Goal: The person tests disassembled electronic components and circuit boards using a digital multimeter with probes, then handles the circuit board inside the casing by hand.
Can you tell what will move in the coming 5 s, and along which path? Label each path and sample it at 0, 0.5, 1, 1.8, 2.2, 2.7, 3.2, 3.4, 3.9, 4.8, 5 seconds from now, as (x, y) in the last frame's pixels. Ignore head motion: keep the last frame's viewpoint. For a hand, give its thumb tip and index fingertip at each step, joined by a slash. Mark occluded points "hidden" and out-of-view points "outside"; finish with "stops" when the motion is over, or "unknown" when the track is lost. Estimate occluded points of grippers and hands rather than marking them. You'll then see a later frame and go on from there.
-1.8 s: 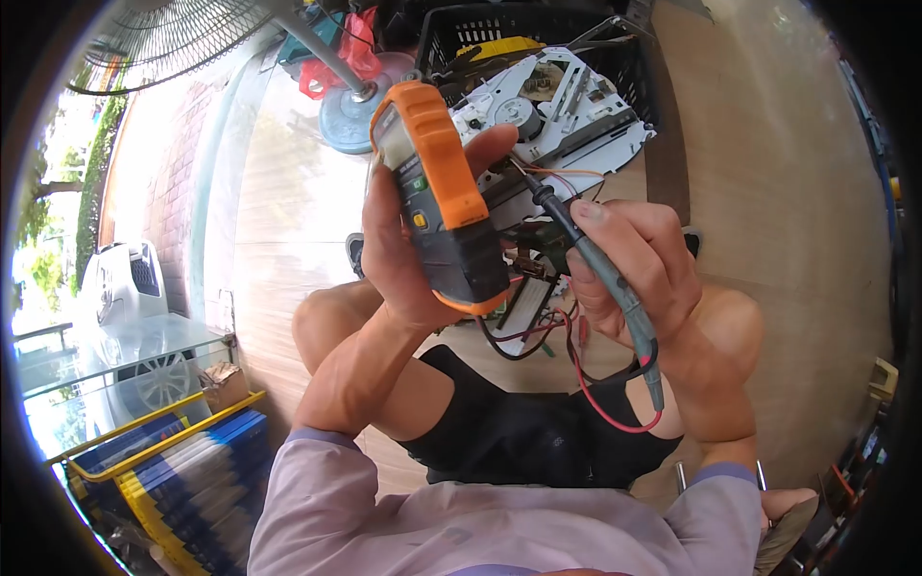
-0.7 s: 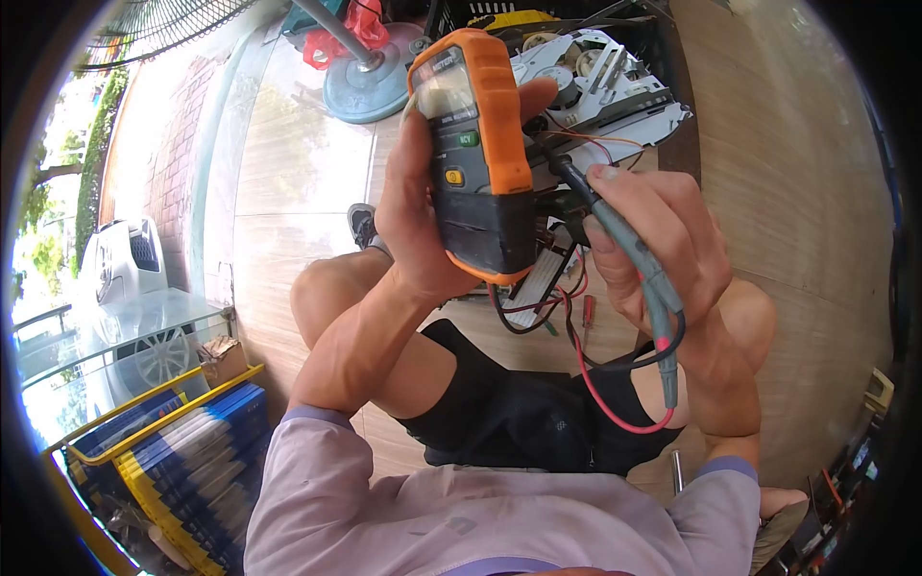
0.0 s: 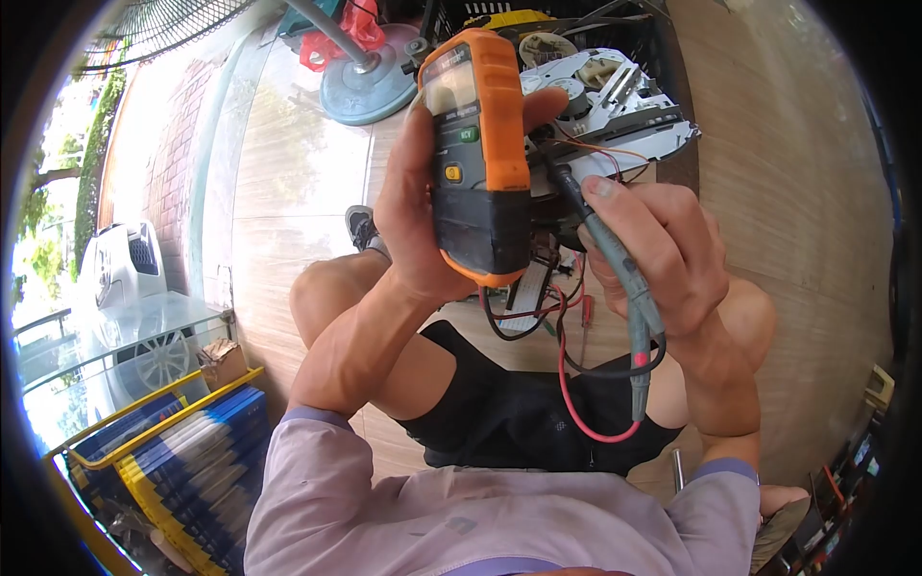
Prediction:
orange and black digital multimeter: (475, 156) (480, 149) (476, 148) (487, 145) (491, 144) (483, 147) (488, 147) (491, 147) (489, 155) (482, 139) (481, 130)
black and grey test probe: (602, 238) (607, 232) (611, 228) (624, 212) (626, 214) (625, 214) (643, 213) (641, 215) (640, 226) (620, 209) (602, 179)
red and grey test probe: (638, 346) (636, 333) (648, 336) (656, 301) (656, 302) (654, 299) (672, 298) (670, 297) (668, 313) (669, 319) (681, 244)
small green circuit board: hidden hidden hidden hidden hidden hidden hidden hidden hidden (570, 226) (584, 209)
left hand: (385, 114)/(501, 67) (395, 102)/(506, 60) (401, 103)/(505, 64) (406, 99)/(513, 64) (405, 98)/(520, 70) (403, 103)/(518, 79) (400, 99)/(522, 63) (404, 99)/(523, 64) (398, 107)/(528, 85) (409, 94)/(535, 91) (421, 92)/(541, 92)
right hand: (601, 228)/(590, 184) (600, 218)/(596, 178) (594, 222)/(601, 178) (590, 210)/(607, 163) (593, 211)/(612, 164) (598, 207)/(613, 167) (603, 203)/(624, 163) (601, 204)/(622, 162) (600, 213)/(617, 170) (603, 188)/(614, 153) (611, 177)/(625, 141)

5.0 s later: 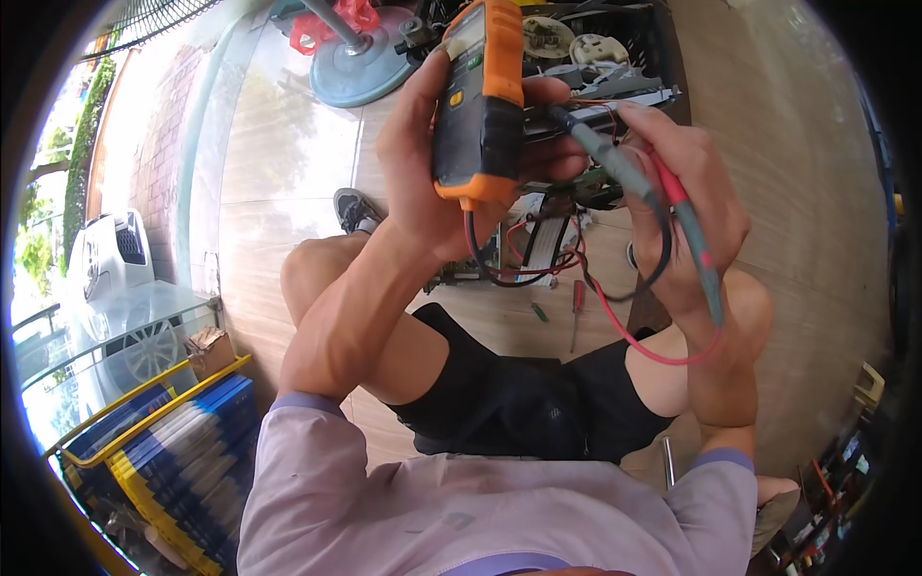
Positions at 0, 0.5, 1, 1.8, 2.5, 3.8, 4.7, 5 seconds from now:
orange and black digital multimeter: (477, 101) (471, 93) (451, 80) (456, 79) (460, 84) (462, 84) (448, 80) (446, 81)
black and grey test probe: (605, 153) (588, 107) (556, 64) (570, 63) (600, 82) (593, 103) stops
red and grey test probe: (687, 223) (698, 193) (713, 205) (682, 185) (672, 189) (666, 191) (670, 184) (672, 185)
metal disc drive mechanism: (594, 98) (581, 87) (556, 79) (555, 79) (553, 73) (524, 43) (523, 59) (523, 59)
small green circuit board: (583, 184) (583, 166) (574, 144) (567, 139) (562, 150) (557, 146) stops
left hand: (414, 61)/(541, 63) (427, 55)/(541, 64) (399, 56)/(509, 49) (409, 57)/(504, 46) (401, 52)/(515, 52) (378, 52)/(495, 38) (364, 53)/(466, 28) (365, 55)/(467, 31)
right hand: (613, 152)/(630, 114) (633, 136)/(626, 96) (681, 188)/(635, 109) (619, 174)/(598, 111) (623, 188)/(595, 114) (615, 188)/(601, 122) (614, 172)/(587, 117) (614, 175)/(588, 119)

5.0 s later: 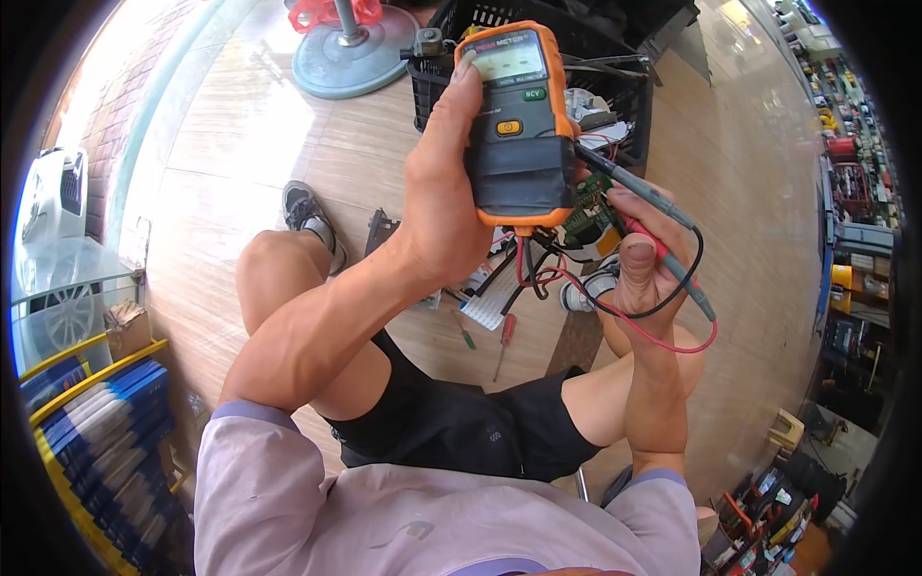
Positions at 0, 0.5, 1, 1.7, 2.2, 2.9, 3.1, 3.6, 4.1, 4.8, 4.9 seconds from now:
orange and black digital multimeter: (516, 124) (524, 128) (527, 134) (523, 134) (522, 130) (531, 144) (535, 147) (524, 133) (516, 127) (524, 130) (526, 131)
black and grey test probe: (634, 184) (641, 193) (646, 199) (639, 202) (642, 202) (636, 215) (636, 216) (625, 194) stops
red and grey test probe: (670, 262) (671, 264) (675, 271) (669, 274) (671, 276) (681, 301) (679, 302) (675, 274) (675, 265) (667, 267) (667, 266)
metal disc drive mechanism: (591, 132) (595, 119) (600, 116) (598, 118) (598, 123) (610, 126) (613, 128) (596, 133) (586, 135) (592, 138) (593, 137)
small green circuit board: (589, 210) (594, 207) (596, 215) (592, 217) (595, 218) (604, 219) (606, 220) (599, 213) (594, 207) stops
left hand: (456, 68)/(545, 84) (471, 73)/(551, 91) (454, 70)/(555, 97) (451, 72)/(553, 98) (462, 70)/(549, 81) (462, 75)/(559, 105) (488, 87)/(561, 95) (474, 74)/(559, 108) (463, 74)/(548, 99) (467, 76)/(553, 100) (475, 74)/(552, 97)
right hand: (632, 247)/(614, 193) (626, 240)/(612, 197) (630, 247)/(613, 198) (622, 247)/(611, 199) (621, 245)/(613, 197) (633, 230)/(644, 192) (635, 232)/(646, 197) (638, 223)/(635, 185) (656, 228)/(630, 187) (635, 234)/(611, 196) (633, 234)/(612, 196)

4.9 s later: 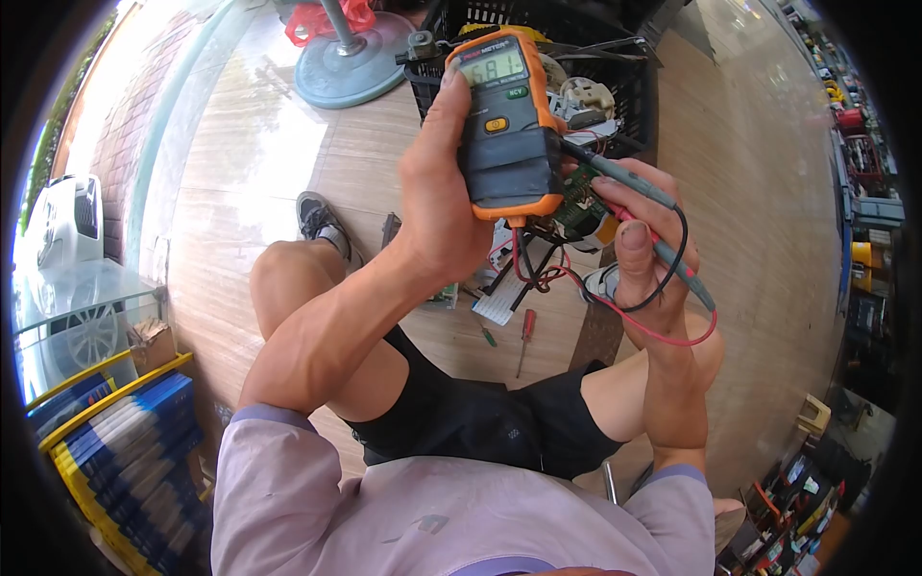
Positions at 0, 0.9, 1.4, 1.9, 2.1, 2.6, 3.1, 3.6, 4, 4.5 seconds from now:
orange and black digital multimeter: (506, 124) (498, 130) (484, 123) (473, 129) (466, 135) (481, 170) (494, 193) (484, 199) (492, 197) (481, 245)
black and grey test probe: (619, 173) (615, 186) (608, 180) (596, 197) (592, 208) (580, 271) (594, 299) (556, 330) (575, 351) (632, 358)
red and grey test probe: (666, 252) (657, 259) (670, 257) (678, 235) (685, 228) (694, 228) (733, 275) (604, 311) (613, 327) (677, 407)
metal disc drive mechanism: (576, 122) (565, 116) (557, 107) (562, 105) (556, 110) (577, 144) (600, 147) (593, 141) (599, 151) (587, 151)
small green circuit board: (579, 200) (571, 200) (566, 202) (567, 211) (566, 212) (596, 231) (604, 231) (615, 227) (613, 235) (633, 254)
left hand: (445, 74)/(531, 87) (421, 79)/(520, 90) (403, 77)/(511, 85) (392, 82)/(511, 93) (372, 89)/(504, 93) (413, 116)/(519, 133) (365, 131)/(539, 186) (352, 150)/(533, 161) (350, 136)/(553, 196) (380, 244)/(528, 239)
right hand: (626, 220)/(603, 183) (603, 225)/(590, 185) (629, 218)/(603, 176) (655, 206)/(606, 182) (679, 194)/(617, 170) (692, 194)/(637, 159) (697, 218)/(698, 183) (579, 314)/(583, 291) (568, 324)/(582, 306) (601, 345)/(645, 323)

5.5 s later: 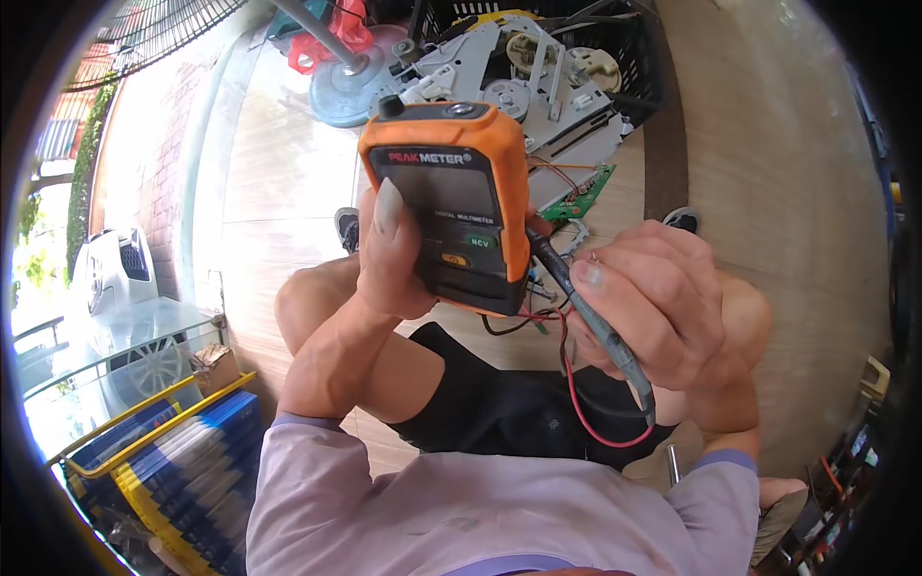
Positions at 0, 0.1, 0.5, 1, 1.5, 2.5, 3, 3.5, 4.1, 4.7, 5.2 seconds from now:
orange and black digital multimeter: (451, 206) (451, 206) (446, 201) (437, 189) (443, 179) (469, 181) (479, 180) (484, 179) (491, 179) stops
black and grey test probe: (588, 314) (585, 315) (583, 307) (574, 295) (581, 272) (574, 279) stops
red and grey test probe: (634, 374) (637, 383) (639, 384) (640, 373) (658, 310) (698, 233) (696, 222) (689, 217) stops
metal disc drive mechanism: (526, 101) (524, 100) (522, 99) (513, 97) (513, 90) (540, 92) (547, 102) (551, 109) (554, 108) stops
small green circuit board: (579, 199) (576, 198) (571, 196) (559, 189) (547, 183) (560, 196) (561, 201) (551, 202) stops
left hand: (352, 196)/(491, 162) (312, 206)/(498, 200) (290, 193)/(481, 176) (345, 171)/(484, 136) (362, 153)/(469, 130) (402, 148)/(483, 122) (413, 137)/(513, 137) (417, 150)/(483, 113) (378, 141)/(507, 120) (373, 145)/(510, 124) (382, 145)/(511, 122)
right hand: (578, 300)/(592, 270) (577, 298)/(592, 271) (574, 296)/(587, 265) (554, 300)/(580, 243) (591, 272)/(608, 208) (636, 162)/(611, 144) (618, 155)/(615, 160) (605, 154)/(610, 165) (610, 150)/(611, 165) (603, 156)/(607, 165) (604, 158)/(610, 166)

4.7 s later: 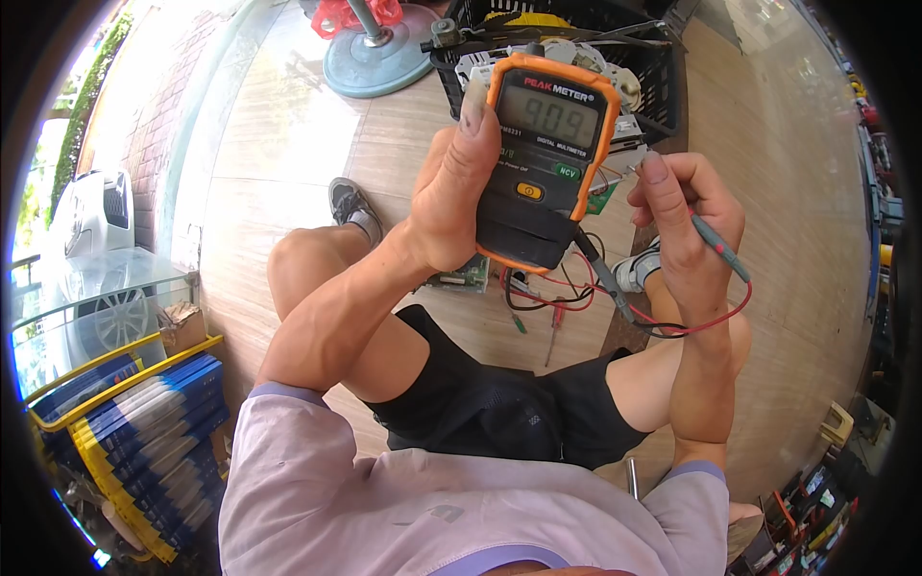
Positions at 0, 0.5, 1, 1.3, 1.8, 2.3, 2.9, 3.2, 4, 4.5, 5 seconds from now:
orange and black digital multimeter: (545, 163) (547, 164) (501, 143) (488, 143) (476, 138) (506, 132) (492, 140) (496, 152) (549, 171) (515, 137) (488, 112)
black and grey test probe: (605, 276) (606, 275) (602, 261) (599, 268) (589, 262) (600, 261) (592, 265) (600, 270) (602, 297) (609, 236) (605, 290)
red and grey test probe: (707, 233) (708, 235) (735, 225) (676, 226) (682, 231) (692, 244) (668, 257) (742, 209) (749, 218) (771, 241) (779, 246)
metal disc drive mechanism: (619, 112) (624, 116) (596, 99) (594, 99) (579, 101) (604, 93) (600, 103) (607, 111) (632, 118) (650, 104) (650, 111)
small green circuit board: (601, 196) (601, 198) (596, 178) (596, 202) (602, 214) (616, 225) (577, 210) (598, 191) (613, 216) (610, 197) (618, 207)
left hand: (451, 98)/(564, 117) (463, 100)/(565, 116) (388, 85)/(528, 85) (373, 85)/(514, 85) (361, 88)/(500, 75) (386, 84)/(532, 87) (336, 92)/(525, 130) (383, 106)/(531, 98) (461, 102)/(570, 130) (421, 72)/(553, 110) (415, 59)/(524, 66)
right hand: (644, 166)/(641, 175) (645, 167)/(643, 176) (717, 138)/(668, 137) (616, 178)/(598, 180) (616, 179)/(604, 174) (632, 184)/(622, 179) (603, 207)/(601, 186) (716, 137)/(669, 122) (698, 139)/(653, 124) (738, 155)/(690, 145) (754, 158)/(706, 138)

